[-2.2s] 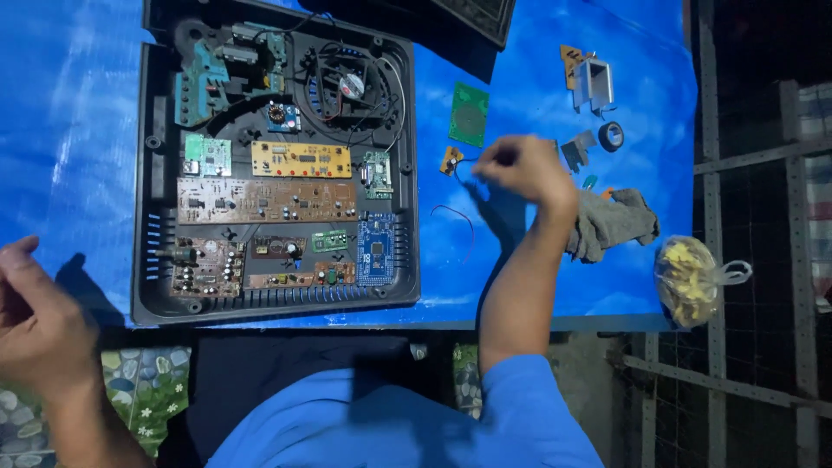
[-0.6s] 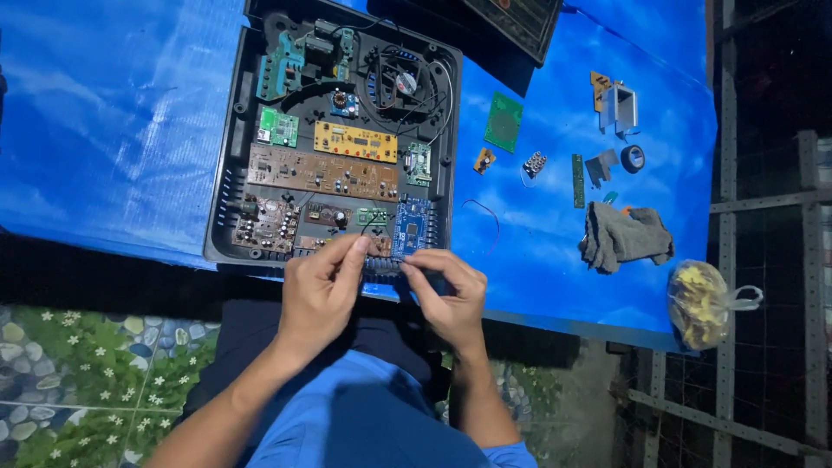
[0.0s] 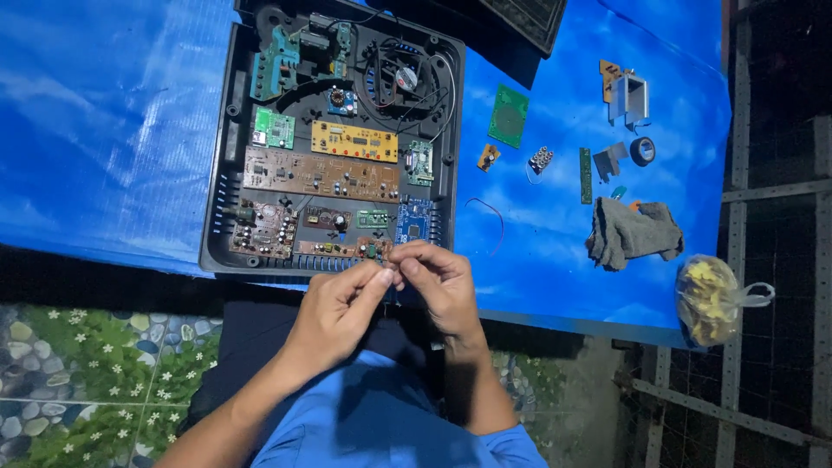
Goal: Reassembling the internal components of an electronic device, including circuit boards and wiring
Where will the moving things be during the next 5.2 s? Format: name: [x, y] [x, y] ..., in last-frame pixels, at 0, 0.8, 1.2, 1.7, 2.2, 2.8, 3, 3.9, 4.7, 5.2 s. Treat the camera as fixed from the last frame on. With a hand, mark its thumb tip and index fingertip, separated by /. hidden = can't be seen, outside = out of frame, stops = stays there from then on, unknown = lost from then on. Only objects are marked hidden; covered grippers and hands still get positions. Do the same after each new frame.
short thin black wire: [394, 268] [467, 289] [476, 291] [439, 292] [405, 293] [375, 292] [342, 281] [381, 283] [387, 278] [358, 285]
left hand: [390, 273]/[383, 311] [437, 318]/[420, 330] [442, 332]/[427, 341] [390, 317]/[391, 331] [405, 317]/[409, 321] [385, 306]/[398, 299] [365, 290]/[383, 286] [348, 284]/[351, 269] [361, 293]/[360, 277] [332, 274]/[326, 262]
right hand: [406, 259]/[394, 257] [514, 252]/[504, 238] [522, 248]/[515, 234] [529, 241]/[525, 235] [412, 281]/[397, 270] [393, 296]/[376, 271] [372, 321]/[370, 302] [405, 286]/[403, 280] [413, 287]/[407, 279] [379, 316]/[374, 305]

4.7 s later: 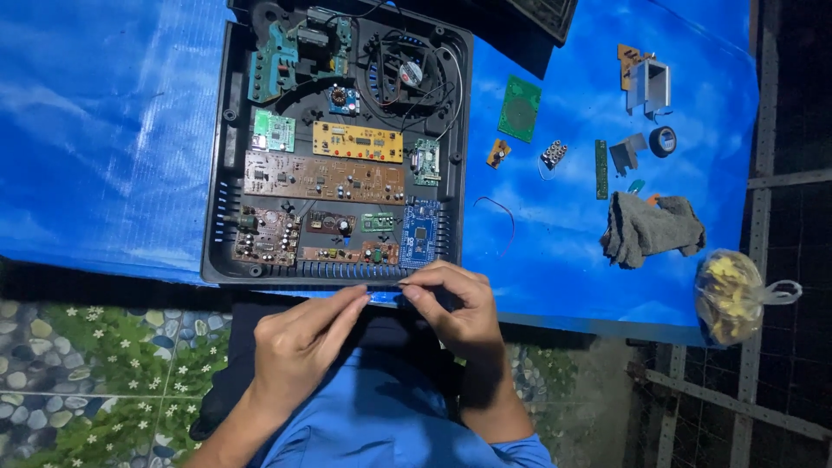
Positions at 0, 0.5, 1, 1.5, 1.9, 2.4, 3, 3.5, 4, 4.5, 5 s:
short thin black wire: [383, 287] [354, 295] [358, 299] [343, 299] [342, 301] [331, 304] [360, 302] [384, 301] [365, 273] [390, 268] [396, 207]
left hand: [356, 303]/[355, 287] [327, 283]/[320, 272] [325, 294]/[321, 283] [314, 285]/[311, 278] [307, 286]/[301, 275] [298, 288]/[289, 274] [340, 311]/[340, 293] [363, 308]/[366, 289] [346, 283]/[329, 242] [347, 294]/[354, 266] [365, 235]/[383, 221]
right hand: [411, 296]/[405, 288] [375, 327]/[370, 315] [382, 324]/[383, 315] [368, 332]/[366, 322] [376, 342]/[375, 334] [382, 357]/[380, 348] [385, 347]/[374, 301] [398, 331]/[402, 319] [404, 278]/[397, 267] [418, 257]/[414, 245] [418, 188]/[411, 182]

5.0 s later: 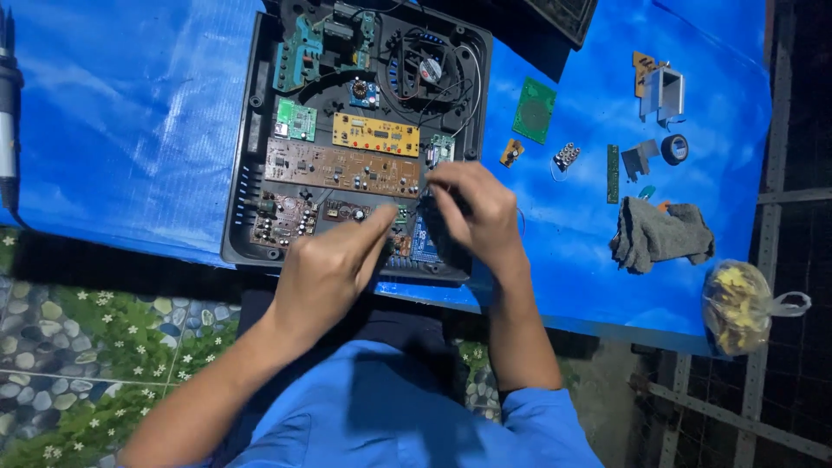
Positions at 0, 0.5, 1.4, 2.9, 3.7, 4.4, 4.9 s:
short thin black wire: [413, 199] [431, 140] [385, 151] [398, 188] [419, 172] [405, 162] [392, 159]
left hand: [384, 223]/[402, 211] [416, 160]/[420, 151] [352, 154]/[358, 147] [341, 227]/[358, 204] [393, 182]/[402, 175] [374, 156]/[381, 151] [354, 153]/[368, 147]
right hand: [435, 182]/[429, 177] [436, 136]/[433, 130] [413, 155]/[411, 149] [439, 176]/[431, 176] [445, 178]/[442, 173] [426, 211]/[433, 165] [429, 236]/[430, 182]

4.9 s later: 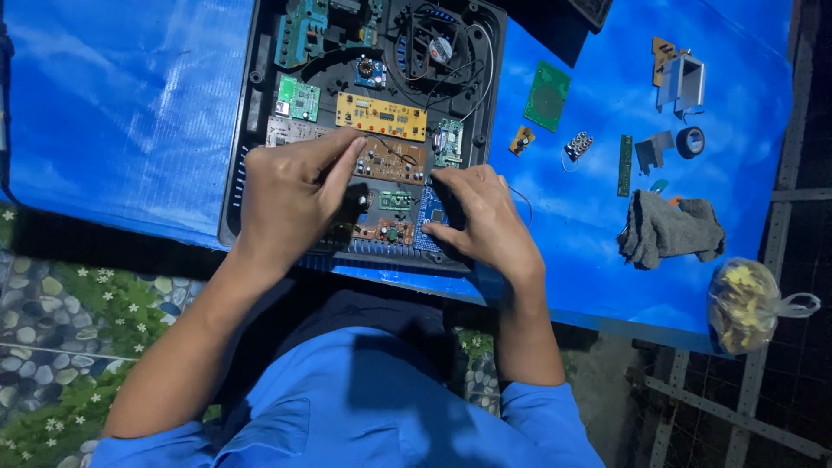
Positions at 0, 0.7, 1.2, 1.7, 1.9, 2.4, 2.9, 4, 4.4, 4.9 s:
short thin black wire: [394, 151] [390, 159] [397, 162] [412, 154] [419, 144] [412, 147] [403, 143] [402, 139] [410, 139] [402, 154]
left hand: [353, 143]/[368, 137] [346, 148]/[361, 142] [359, 150]/[375, 147] [379, 144]/[392, 139] [393, 147]/[404, 144] [388, 145]/[396, 143] [366, 142]/[374, 138] [357, 151]/[362, 155] [362, 157]/[366, 165] [372, 167]/[375, 178]
right hand: [431, 230]/[433, 174] [417, 184]/[420, 154] [418, 174]/[419, 148] [432, 164]/[425, 152] [439, 151]/[433, 142] [435, 162]/[429, 152] [433, 158]/[429, 149] [435, 159]/[426, 139] [454, 179]/[450, 163] [420, 189]/[420, 178]

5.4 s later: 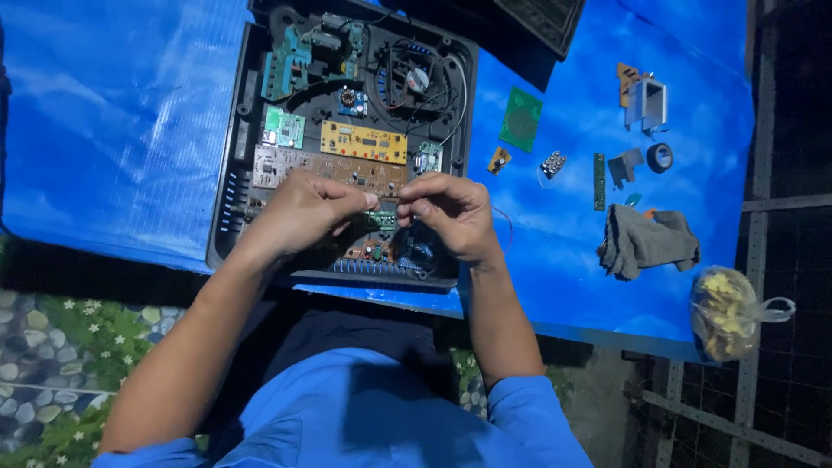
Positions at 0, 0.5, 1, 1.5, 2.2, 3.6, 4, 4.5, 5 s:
short thin black wire: [390, 199] [400, 193] [427, 208] [390, 188] [370, 178] [374, 145] [395, 148] [397, 142] [402, 140]
left hand: [367, 201]/[369, 210] [374, 207]/[374, 220] [375, 200]/[381, 216] [373, 196]/[375, 231] [349, 186]/[356, 184] [345, 152]/[347, 146] [368, 163]/[367, 158] [372, 160]/[371, 156] [382, 164]/[381, 159]
right hand: [411, 203]/[403, 194] [420, 199]/[411, 188] [390, 198]/[384, 197] [395, 173]/[387, 168] [392, 183]/[387, 178] [401, 160]/[396, 152] [420, 165]/[416, 160] [420, 164]/[413, 158] [424, 158]/[419, 151]

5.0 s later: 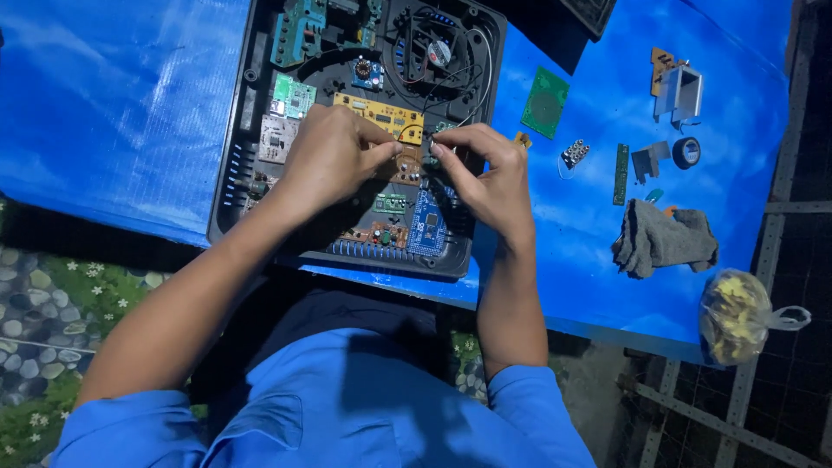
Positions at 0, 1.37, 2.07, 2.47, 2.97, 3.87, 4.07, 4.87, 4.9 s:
short thin black wire: [415, 126] [446, 125] [434, 134] [434, 135] [432, 134] stops
left hand: [392, 151]/[391, 145] [368, 153]/[373, 156] [357, 171]/[365, 186] [356, 175]/[360, 192] [356, 174]/[360, 191] [358, 173]/[358, 192] [360, 172]/[360, 189] stops
right hand: [437, 148]/[433, 140] [430, 152]/[430, 145] [422, 157]/[422, 150] stops

